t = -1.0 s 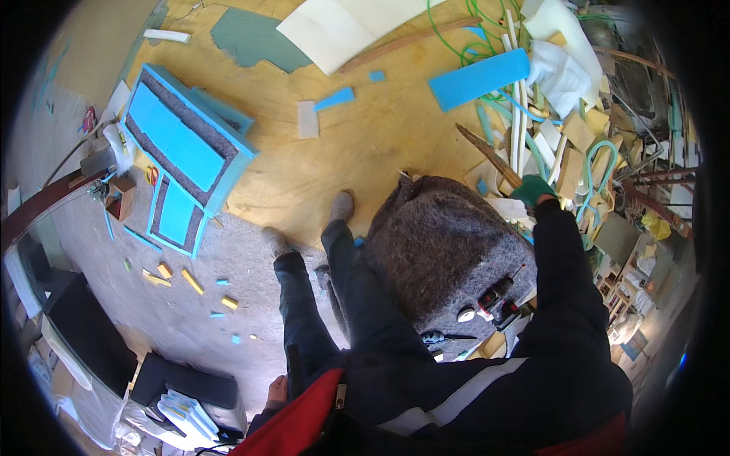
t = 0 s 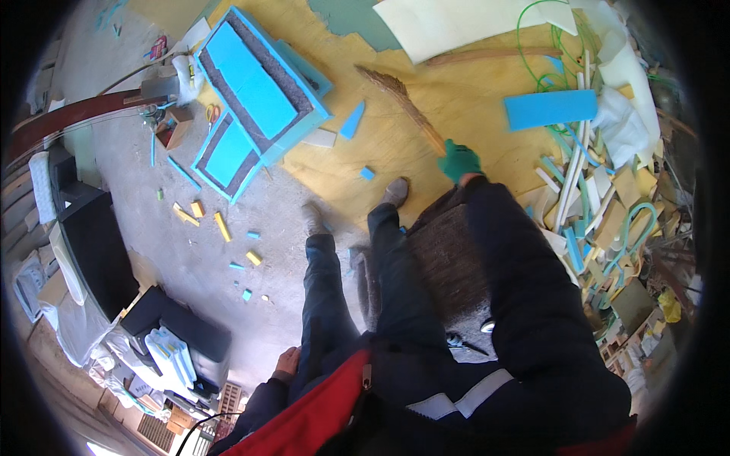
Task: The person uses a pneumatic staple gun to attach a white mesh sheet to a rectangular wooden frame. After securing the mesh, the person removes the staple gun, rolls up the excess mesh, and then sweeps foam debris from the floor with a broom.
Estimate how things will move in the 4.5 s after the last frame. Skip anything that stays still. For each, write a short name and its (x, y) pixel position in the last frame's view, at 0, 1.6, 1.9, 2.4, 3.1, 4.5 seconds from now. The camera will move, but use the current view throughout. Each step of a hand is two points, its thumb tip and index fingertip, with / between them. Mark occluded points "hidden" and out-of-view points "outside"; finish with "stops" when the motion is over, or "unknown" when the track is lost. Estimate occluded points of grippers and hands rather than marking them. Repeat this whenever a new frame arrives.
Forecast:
straw hand broom: (413, 113) (355, 279) (343, 273) (292, 237) (282, 279) (275, 327)
blue foam wedge: (352, 121) (301, 256) (284, 264) (185, 217) stops
left hand: (298, 348)/(300, 357) (239, 365)/(239, 370) (242, 365)/(244, 372) (246, 371)/(248, 377) (238, 370)/(241, 375) (196, 363)/(198, 362)
right hand: (439, 163)/(445, 155) (341, 299)/(346, 300) (336, 309)/(344, 306) (297, 275)/(309, 271) (279, 300)/(283, 304) (267, 346)/(270, 347)

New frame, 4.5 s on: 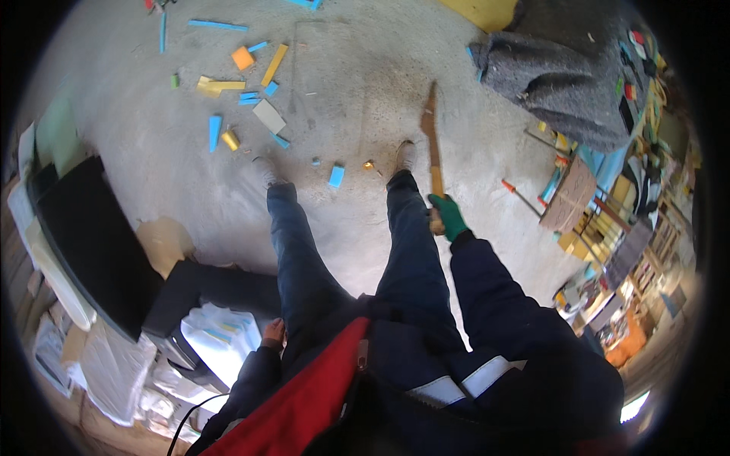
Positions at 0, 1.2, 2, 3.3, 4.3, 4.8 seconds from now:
straw hand broom: (433, 150) (352, 243) (143, 145) (248, 142) (256, 71) (203, 39)
left hand: (285, 324)/(287, 323) (139, 297)/(140, 292) (96, 245)/(94, 254) (85, 218)/(83, 218) (90, 223)/(89, 233) (103, 229)/(104, 238)
right hand: (428, 199)/(429, 201) (323, 257)/(326, 260) (137, 191)/(147, 189) (220, 161)/(226, 168) (223, 111)/(236, 113) (184, 92)/(200, 88)

